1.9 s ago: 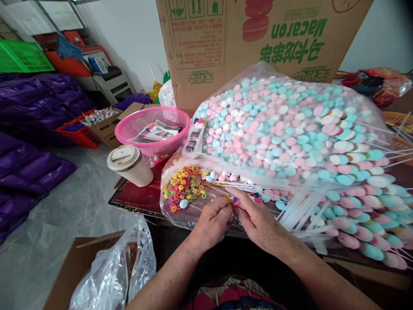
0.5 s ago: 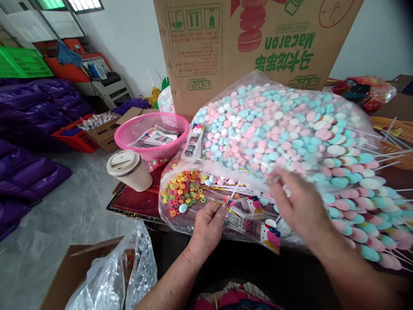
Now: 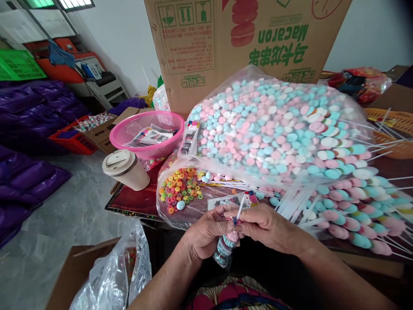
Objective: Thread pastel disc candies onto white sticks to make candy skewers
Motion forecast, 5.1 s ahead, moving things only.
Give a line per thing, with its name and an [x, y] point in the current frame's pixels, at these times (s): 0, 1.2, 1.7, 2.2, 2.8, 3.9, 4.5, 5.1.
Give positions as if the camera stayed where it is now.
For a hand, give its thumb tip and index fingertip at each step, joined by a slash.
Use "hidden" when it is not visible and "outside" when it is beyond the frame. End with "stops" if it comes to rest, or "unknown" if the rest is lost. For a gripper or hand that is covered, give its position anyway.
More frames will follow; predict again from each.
wrapped candy skewer: [226, 244] [237, 187] [315, 220] hidden hidden hidden hidden hidden
pastel candy skewer: [360, 240] [360, 240] [360, 240] [360, 240] [360, 240] [351, 234] [304, 221] [319, 226]
printed clear candy wrapper: [256, 219] [256, 219] [256, 219] [253, 216] [256, 203] [288, 212] [273, 214] [285, 218]
left hand: [236, 226]/[238, 212] [202, 194]/[219, 188] [291, 245]/[282, 239] [254, 214]/[249, 211] [257, 206]/[256, 201] [282, 215]/[289, 215] [274, 213]/[275, 216] [285, 218]/[285, 221]
right hand: [233, 227]/[234, 238] [242, 215]/[247, 231] [321, 231]/[310, 214] unknown

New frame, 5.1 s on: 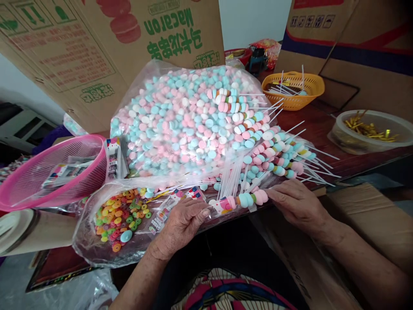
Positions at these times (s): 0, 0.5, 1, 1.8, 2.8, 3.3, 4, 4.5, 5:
pastel candy skewer: [245, 201] [226, 217] [219, 221] [211, 218] [186, 213] [182, 215] [188, 212] [189, 211] [185, 216]
printed clear candy wrapper: [210, 211] [193, 235] [186, 231] [176, 225] [143, 216] [145, 214] [151, 210] [153, 208] [148, 209]
left hand: [209, 212]/[215, 212] [219, 247]/[211, 220] [227, 257]/[223, 200] [187, 217]/[187, 211] [149, 179]/[165, 185] [152, 189]/[170, 185] [145, 184]/[148, 187] [138, 189]/[149, 187] [143, 187]/[158, 186]
right hand: [272, 198]/[258, 197] [255, 214]/[240, 214] [239, 217]/[230, 220] [224, 229]/[223, 238] [203, 230]/[190, 223] [196, 232]/[185, 232] [204, 230]/[195, 228] [206, 227]/[197, 219] [200, 232]/[195, 235]

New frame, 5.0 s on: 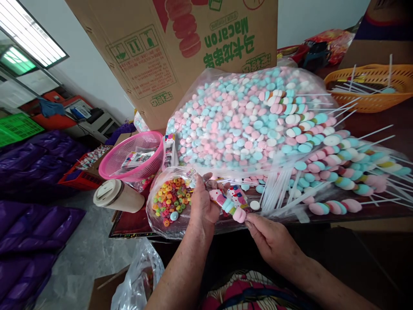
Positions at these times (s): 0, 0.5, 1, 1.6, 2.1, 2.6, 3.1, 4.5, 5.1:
pastel candy skewer: [230, 207] [231, 205] [231, 206] [233, 206] [239, 204] [234, 211] [237, 208] [239, 208] [239, 204]
printed clear candy wrapper: [210, 189] [206, 181] [214, 191] [218, 192] [220, 187] [221, 208] [194, 207] [223, 207] [226, 201]
left hand: [197, 174]/[210, 175] [199, 169]/[207, 173] [212, 172]/[218, 172] [210, 175]/[224, 177] [219, 179]/[236, 189] [232, 223]/[226, 214] [245, 214]/[237, 212] [234, 226]/[229, 212] [226, 206]/[222, 197]
right hand: [250, 223]/[243, 225] [244, 222]/[248, 239] [248, 223]/[245, 232] [252, 225]/[239, 216] [251, 216]/[263, 238] [261, 221]/[254, 224] [261, 212]/[251, 214] [272, 213]/[258, 209] [267, 213]/[258, 217]

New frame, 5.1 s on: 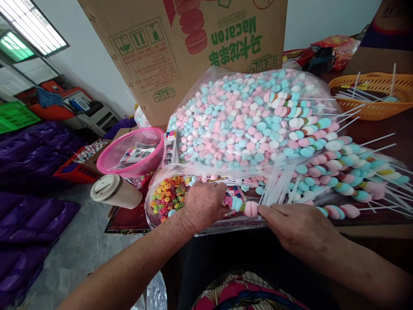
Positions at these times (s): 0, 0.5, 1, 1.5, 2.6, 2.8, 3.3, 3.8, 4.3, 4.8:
pastel candy skewer: [239, 205] [240, 209] [244, 214] [249, 206] [248, 215] [246, 214] [247, 221] [243, 203] [245, 213] [249, 217]
printed clear candy wrapper: [226, 201] [229, 209] [209, 229] [234, 203] [230, 215] [231, 218] [216, 234] [227, 207] [228, 215] [231, 225]
left hand: [226, 206]/[222, 197] [244, 217]/[233, 204] [253, 240]/[249, 220] [224, 202]/[225, 200] [241, 242]/[232, 228] [245, 245]/[233, 229] [244, 276]/[252, 248] [229, 223]/[228, 196] [234, 228]/[228, 217] [250, 262]/[245, 235]
right hand: [268, 215]/[258, 218] [269, 213]/[266, 224] [271, 214]/[260, 219] [274, 210]/[276, 221] [285, 211]/[270, 212] [280, 212]/[267, 211] [277, 208]/[264, 205] [275, 200]/[267, 204] [283, 206]/[271, 210] [283, 212]/[270, 206]

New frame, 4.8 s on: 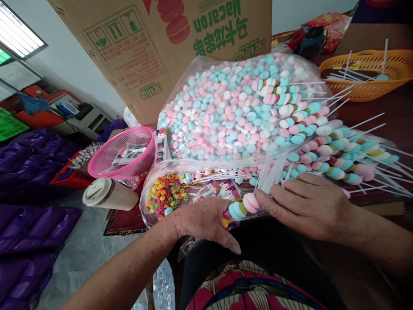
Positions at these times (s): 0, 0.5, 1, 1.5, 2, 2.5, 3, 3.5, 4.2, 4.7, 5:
printed clear candy wrapper: [223, 220] [224, 214] [218, 209] [223, 207] [221, 214] [223, 207] [224, 206] [227, 210] [218, 214] stops
left hand: [241, 254]/[237, 228] [234, 227]/[241, 188] [229, 240]/[234, 192] [223, 213]/[216, 204] [244, 241]/[232, 225] [236, 237]/[241, 201] [235, 216]/[224, 209] [239, 214]/[235, 200] [229, 234]/[234, 189] [224, 223]/[213, 217] [228, 223]/[222, 215]
right hand: [271, 203]/[259, 198] [264, 211]/[252, 212] [267, 209]/[261, 215] [270, 212]/[261, 218] [269, 209]/[257, 207] [266, 208]/[254, 205] [270, 214]/[259, 212] unknown

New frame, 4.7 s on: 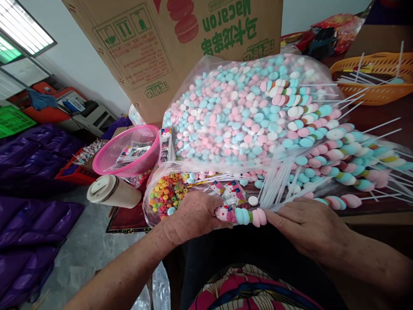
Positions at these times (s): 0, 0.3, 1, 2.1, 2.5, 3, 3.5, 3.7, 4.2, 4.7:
pastel candy skewer: [244, 217] [243, 217] [239, 207] [235, 205] [234, 203] [240, 203] [241, 196] [240, 200] [243, 197] [240, 200]
printed clear candy wrapper: [222, 214] [222, 216] [220, 206] [222, 205] [223, 203] [225, 203] [227, 199] [229, 201] [235, 200] [230, 201]
left hand: [229, 225]/[217, 218] [233, 226]/[227, 217] [232, 217]/[229, 215] [225, 209]/[224, 208] [227, 208]/[223, 210] [229, 213]/[225, 207] [241, 215]/[235, 206] [246, 222]/[243, 209] [238, 200]/[232, 193] [231, 224]/[235, 208]
right hand: [279, 220]/[261, 218] [273, 216]/[260, 219] [261, 200]/[255, 205] [231, 198]/[232, 200] [235, 193]/[237, 197] [268, 199]/[266, 204] [274, 188]/[268, 194] [273, 193]/[269, 202] [271, 194]/[271, 203] [278, 193]/[271, 201]

